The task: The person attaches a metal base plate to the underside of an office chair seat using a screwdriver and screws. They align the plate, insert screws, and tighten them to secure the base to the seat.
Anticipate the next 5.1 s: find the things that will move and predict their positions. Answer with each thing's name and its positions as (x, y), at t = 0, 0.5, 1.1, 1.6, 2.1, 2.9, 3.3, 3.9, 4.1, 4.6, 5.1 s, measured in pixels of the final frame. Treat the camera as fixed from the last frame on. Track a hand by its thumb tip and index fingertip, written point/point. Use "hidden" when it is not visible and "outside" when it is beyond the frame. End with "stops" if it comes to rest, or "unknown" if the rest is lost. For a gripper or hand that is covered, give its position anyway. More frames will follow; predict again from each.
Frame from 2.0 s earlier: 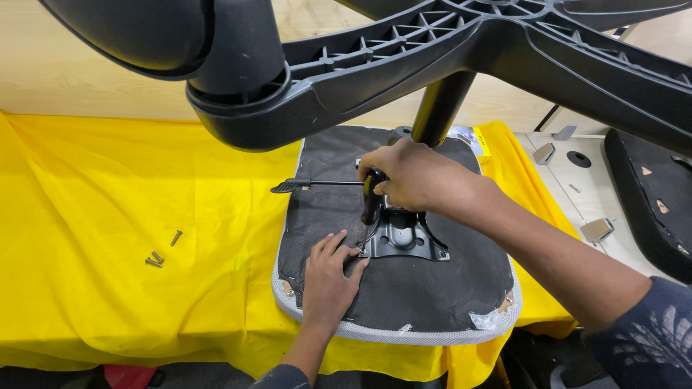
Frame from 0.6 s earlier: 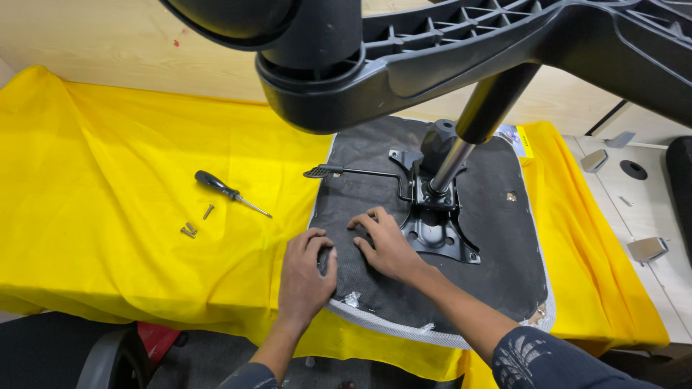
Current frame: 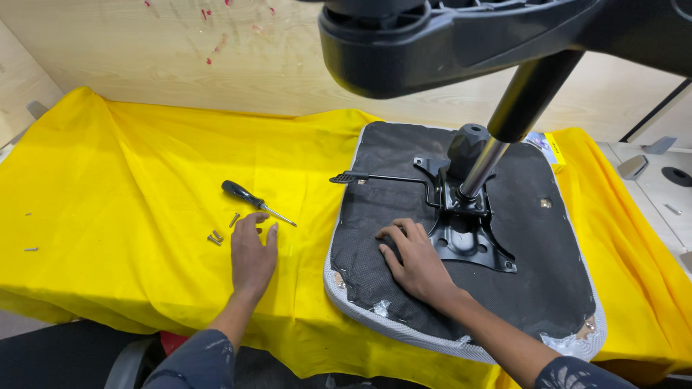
black-handled screwdriver: (256, 202) (256, 202) (263, 192) (355, 199) (484, 207) (511, 216) (497, 215) (484, 215) (501, 214) (498, 214) (495, 209)
metal screw: hidden hidden hidden (424, 258) (430, 258) (442, 260) stops
left hand: (278, 228)/(266, 214) (284, 207)/(258, 200) (281, 197)/(263, 197) (374, 213)/(373, 206) (432, 231)/(435, 215) (408, 260)/(415, 252) stops
right hand: (382, 250)/(382, 237) (384, 247)/(384, 236) (389, 251)/(388, 238) (427, 219)/(431, 192) (455, 224)/(452, 177) (462, 210)/(465, 180) (464, 210)/(453, 174) (429, 212)/(458, 187) (445, 202)/(442, 179) (432, 206)/(457, 183) (452, 193)/(447, 177)

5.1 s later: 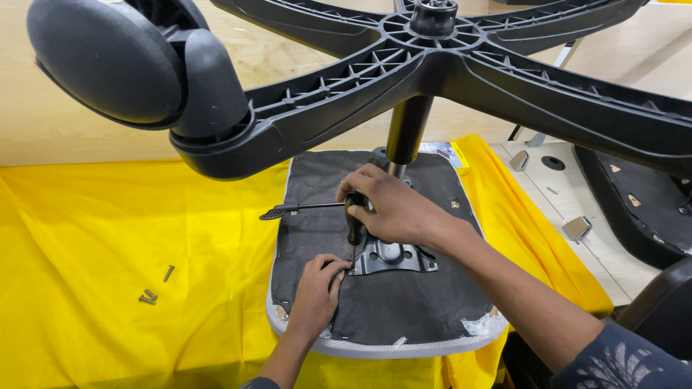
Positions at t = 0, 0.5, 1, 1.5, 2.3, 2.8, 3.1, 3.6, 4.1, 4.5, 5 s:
right hand: (351, 212)/(346, 199) (354, 210)/(340, 198) (343, 208)/(347, 187) (333, 208)/(359, 186) (351, 211)/(343, 195) (342, 220)/(340, 205) (342, 209)/(345, 191) (337, 208)/(368, 202) (368, 212)/(354, 195) (350, 213)/(344, 202) (344, 213)/(362, 207)

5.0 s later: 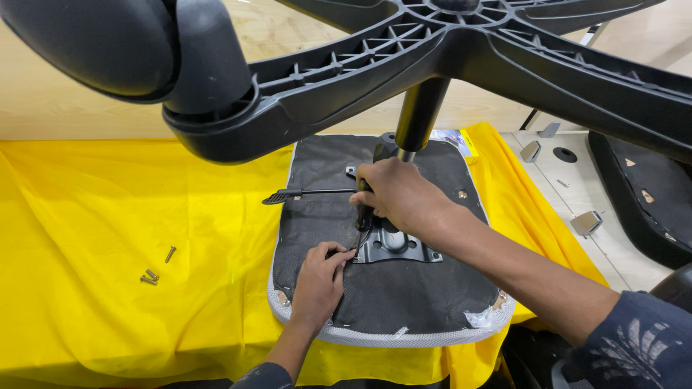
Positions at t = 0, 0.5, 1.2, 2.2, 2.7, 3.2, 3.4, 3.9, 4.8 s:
black-handled screwdriver: (363, 219) (357, 223) (359, 222) (354, 221) (360, 217) (357, 223) (360, 221) (344, 235) (358, 224)
right hand: (352, 200)/(370, 195) (332, 194)/(368, 198) (364, 207)/(351, 185) (343, 205)/(359, 196) (348, 195)/(374, 186) (343, 200)/(369, 195) (341, 183)/(375, 194) (321, 200)/(347, 210) (362, 228)/(357, 206)

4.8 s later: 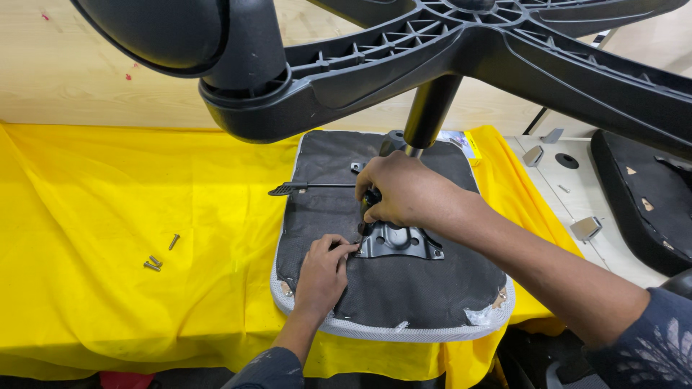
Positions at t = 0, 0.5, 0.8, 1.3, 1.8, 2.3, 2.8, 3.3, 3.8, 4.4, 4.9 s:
black-handled screwdriver: (367, 216) (359, 213) (352, 219) (358, 211) (370, 211) (367, 214) (368, 212) (377, 212) (370, 214) (363, 212) (361, 212)
right hand: (371, 220)/(366, 199) (358, 223)/(362, 203) (342, 214)/(354, 200) (345, 192)/(369, 180) (380, 199)/(381, 184) (345, 189)/(364, 182) (377, 201)/(365, 177) (386, 198)/(387, 186) (363, 197)/(376, 187) (351, 190)/(373, 181) (348, 179)/(378, 182)

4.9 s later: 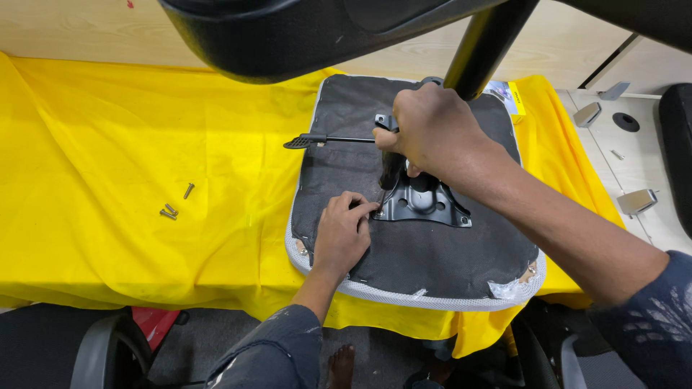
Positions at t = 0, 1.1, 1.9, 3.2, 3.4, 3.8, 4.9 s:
black-handled screwdriver: (389, 173) (416, 192) (435, 221) (408, 224) (386, 236) (376, 241) (357, 212)
left hand: (365, 218)/(376, 207) (371, 218)/(378, 212) (376, 222)/(381, 208) (358, 226)/(352, 207) (294, 229)/(284, 213) (169, 227)/(148, 203) (173, 226)/(162, 218)
right hand: (377, 134)/(412, 139) (421, 182)/(460, 180) (441, 240)/(460, 239) (408, 240)/(424, 241) (392, 255)/(408, 255) (381, 257)/(398, 258) (364, 228)/(378, 220)

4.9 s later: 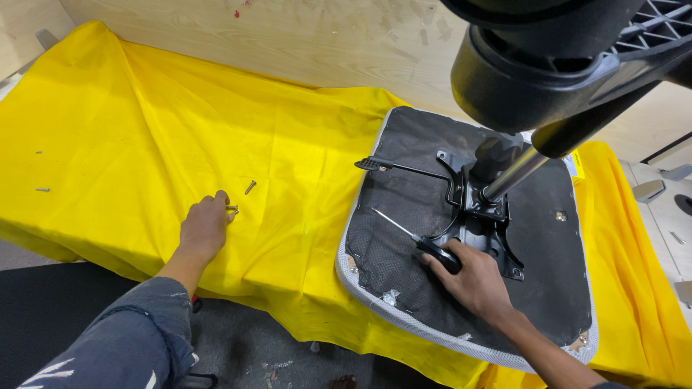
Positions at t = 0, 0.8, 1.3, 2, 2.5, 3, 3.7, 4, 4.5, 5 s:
black-handled screwdriver: (421, 242) (412, 218) (446, 250) (529, 262) (518, 247) (520, 249) (532, 243) stops
metal screw: (234, 207) (234, 224) (332, 199) (487, 270) (514, 265) (533, 265) (541, 269) (540, 269) (529, 260) (532, 263)
left hand: (233, 217)/(224, 207) (233, 230)/(227, 226) (332, 204)/(331, 194) (480, 268)/(474, 261) (510, 259)/(507, 253) (528, 256)/(524, 252) (533, 263)/(531, 259) (531, 269)/(531, 259) (526, 266)/(524, 251) (525, 266)/(523, 252)
right hand: (427, 260)/(440, 254) (414, 237)/(429, 237) (453, 272)/(465, 267) (532, 287)/(547, 281) (521, 278)/(531, 268) (522, 277)/(530, 268) (536, 277)/(534, 265) stops

